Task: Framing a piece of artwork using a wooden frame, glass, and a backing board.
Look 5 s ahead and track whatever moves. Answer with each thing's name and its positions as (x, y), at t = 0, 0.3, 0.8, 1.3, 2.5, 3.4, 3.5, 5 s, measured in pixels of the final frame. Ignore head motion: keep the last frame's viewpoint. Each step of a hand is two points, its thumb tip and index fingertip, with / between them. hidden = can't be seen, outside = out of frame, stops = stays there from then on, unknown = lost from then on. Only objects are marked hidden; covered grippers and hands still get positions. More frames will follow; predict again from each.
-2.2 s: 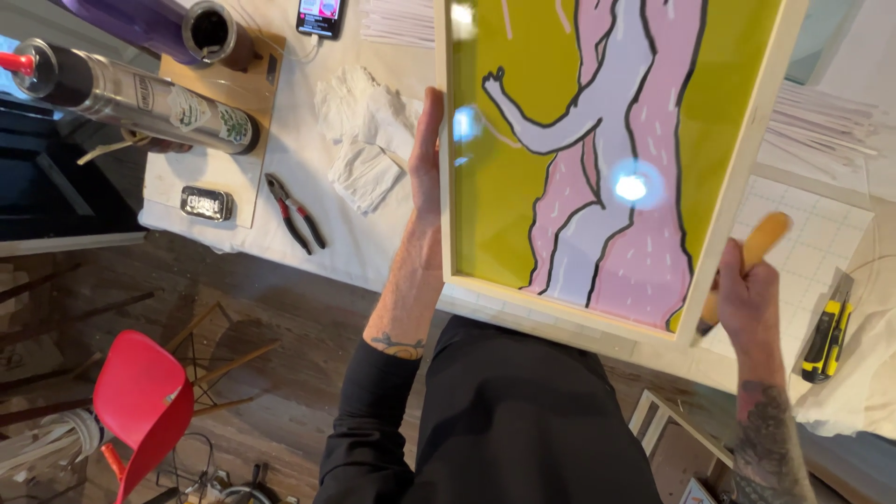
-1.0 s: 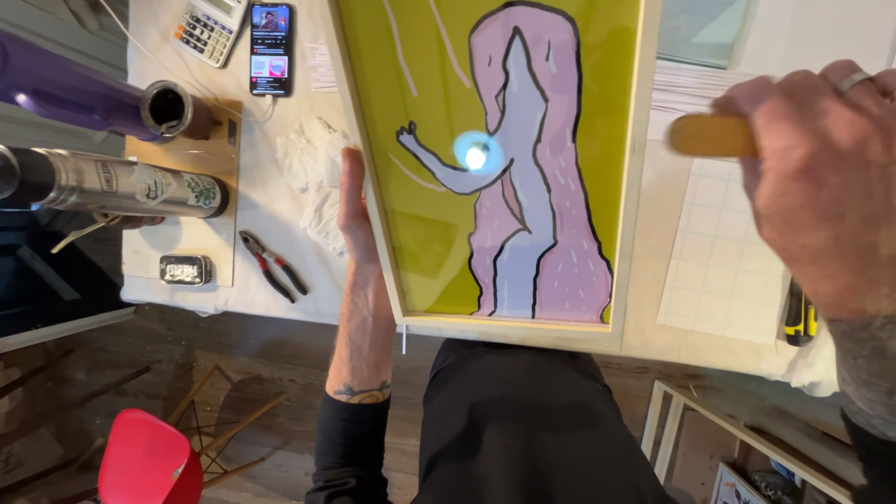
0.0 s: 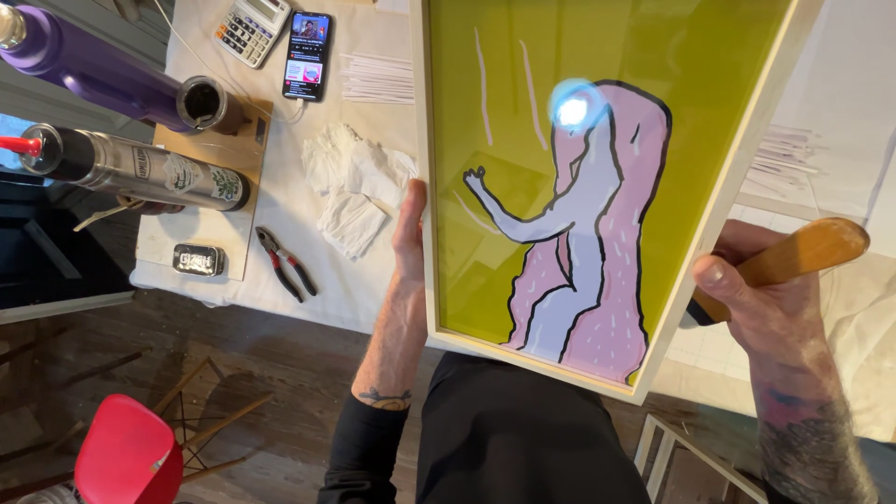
wooden picture frame with artwork: (585, 182) (578, 188) (546, 196) (564, 162) (575, 208) (581, 275) (579, 276) (587, 214)
wooden-handled flat brush: (777, 263) (774, 272) (850, 107) (516, 209) outside (884, 275) (881, 273) (792, 286)
left hand: (409, 186)/(469, 177) (411, 194)/(472, 183) (442, 227)/(491, 222) (462, 242)/(501, 228) (455, 236)/(511, 229) (441, 248)/(507, 234) (440, 248)/(506, 232) (421, 227)/(488, 211)
right hand: (702, 265)/(687, 230) (725, 263)/(701, 239) (888, 170)/(831, 146) (548, 220)/(535, 211) outside (843, 235)/(801, 233) (843, 234)/(801, 233) (735, 280)/(718, 246)

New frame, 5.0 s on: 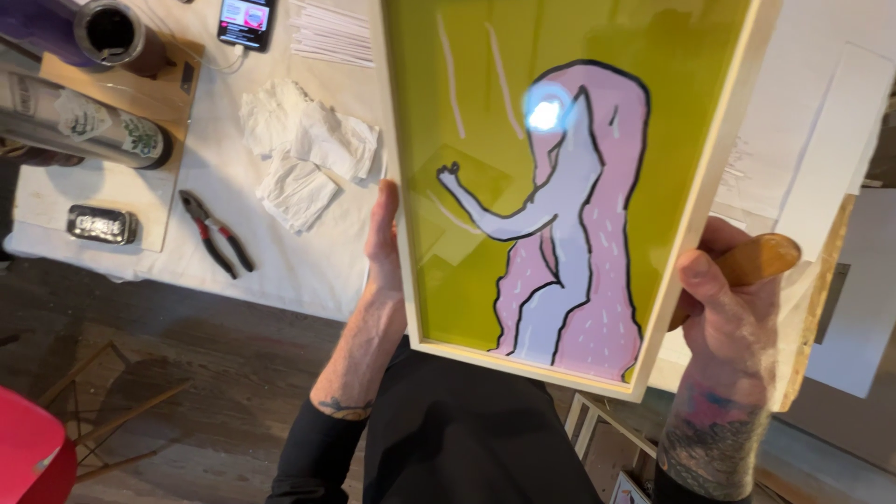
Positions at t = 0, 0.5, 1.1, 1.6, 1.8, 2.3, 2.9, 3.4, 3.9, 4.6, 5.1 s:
wooden picture frame with artwork: (557, 189) (574, 202) (562, 171) (501, 171) (507, 172) (569, 177) (594, 197) (581, 147) (572, 164) (564, 159) (586, 167)
wooden-handled flat brush: (742, 269) (734, 264) (718, 202) (657, 184) (654, 185) (693, 236) (689, 242) (623, 193) (594, 188) (632, 187) (661, 189)
left hand: (380, 192)/(453, 180) (402, 182)/(469, 173) (408, 126)/(474, 123) (356, 107)/(415, 107) (351, 99)/(415, 95) (437, 141)/(489, 143) (507, 162)/(516, 162) (595, 175)/(606, 135) (577, 179)/(582, 143) (553, 168)/(559, 125) (575, 182)/(592, 143)
right hand: (694, 262)/(676, 229) (690, 254)/(681, 220) (686, 187)/(671, 164) (626, 158)/(612, 142) (626, 161)/(612, 144) (653, 225)/(653, 189) (644, 229)/(650, 211) (587, 188)/(594, 173) (550, 199)/(582, 167) (562, 187)/(561, 183) (583, 189)/(581, 177)

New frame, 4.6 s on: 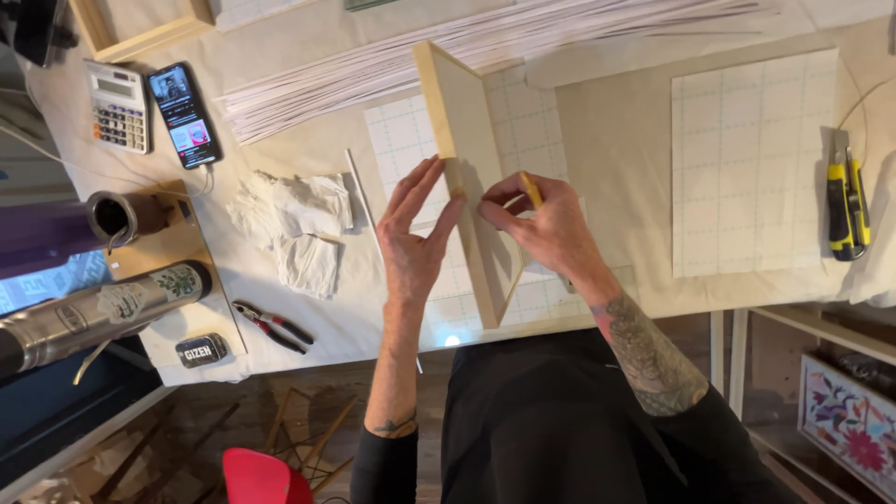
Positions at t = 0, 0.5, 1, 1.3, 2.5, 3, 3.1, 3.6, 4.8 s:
wooden picture frame with artwork: (472, 182) (493, 180) (510, 175) (513, 176) (432, 190) (441, 188) (442, 187) (456, 180) (467, 183)
wooden-handled flat brush: (536, 199) (549, 194) (570, 200) (573, 199) (644, 201) (664, 217) (653, 217) stops
yellow and black utility knife: (844, 200) (844, 200) (844, 200) (844, 200) (844, 200) (844, 200) (844, 200) (844, 200) (866, 211)
left hand: (462, 201)/(441, 159) (495, 199)/(485, 157) (526, 182)/(536, 145) (524, 185)/(539, 147) (367, 195)/(348, 165) (373, 193)/(358, 166) (373, 193)/(357, 166) (385, 195)/(368, 165) (447, 230)/(431, 198)
right hand: (487, 209)/(489, 199) (506, 203)/(503, 187) (539, 193)/(528, 163) (540, 198)/(533, 165) (615, 199)/(630, 187) (584, 200)/(600, 167) (556, 210)/(566, 172) (495, 219)/(515, 178) (840, 204)/(864, 201)

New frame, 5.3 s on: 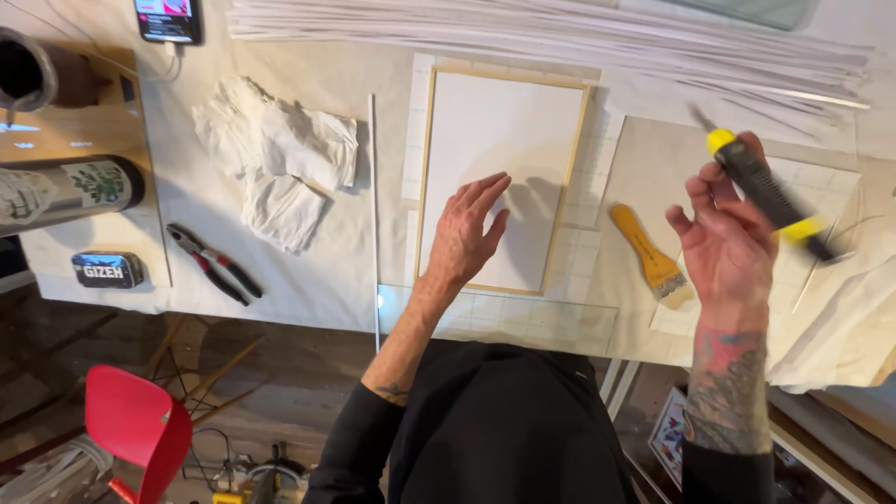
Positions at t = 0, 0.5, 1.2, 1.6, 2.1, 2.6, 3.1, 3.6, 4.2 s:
yellow and black utility knife: (766, 189) (709, 34) (642, 72) (637, 82) (638, 83) (639, 85) (657, 50) (660, 16) (717, 133)
left hand: (505, 215)/(507, 179) (551, 185)/(549, 138) (571, 163)/(571, 112) (566, 157)/(568, 115) (566, 156)/(567, 111) (565, 157)/(567, 111) (580, 172)/(552, 95) (582, 165)/(560, 79) (595, 147)/(561, 79)
right hand: (720, 197)/(746, 143) (650, 62)/(667, 41) (576, 98)/(592, 70) (576, 100)/(589, 79) (572, 98)/(590, 78) (578, 102)/(592, 81) (590, 91)/(606, 70) (599, 70)/(599, 53) (697, 180)/(701, 173)

